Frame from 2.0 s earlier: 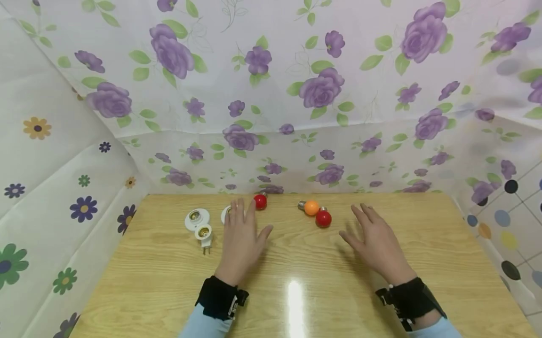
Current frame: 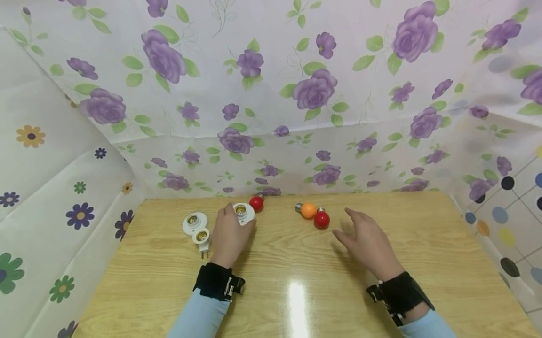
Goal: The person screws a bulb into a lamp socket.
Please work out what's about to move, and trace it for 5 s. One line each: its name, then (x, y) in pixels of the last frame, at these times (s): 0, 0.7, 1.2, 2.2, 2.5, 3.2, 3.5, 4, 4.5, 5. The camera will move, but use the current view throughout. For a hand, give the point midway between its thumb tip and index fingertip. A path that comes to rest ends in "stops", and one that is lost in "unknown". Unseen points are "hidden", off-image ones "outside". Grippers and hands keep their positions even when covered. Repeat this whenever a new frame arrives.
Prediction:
round white lamp socket: (242, 213) (275, 221) (281, 226) (280, 230) (276, 229) (280, 227) (285, 226) (292, 226) stops
red light bulb: (322, 220) (322, 220) (320, 217) (327, 217) (332, 215) (339, 206) (330, 206) (319, 210) (309, 211) (304, 215)
left hand: (240, 211) (274, 220) (281, 225) (279, 229) (277, 228) (280, 226) (285, 225) (292, 226) (296, 226) (300, 227)
right hand: (335, 219) (323, 209) (314, 214) (322, 220) (327, 210) (330, 204) (323, 205) (312, 209) (302, 209) (297, 216)

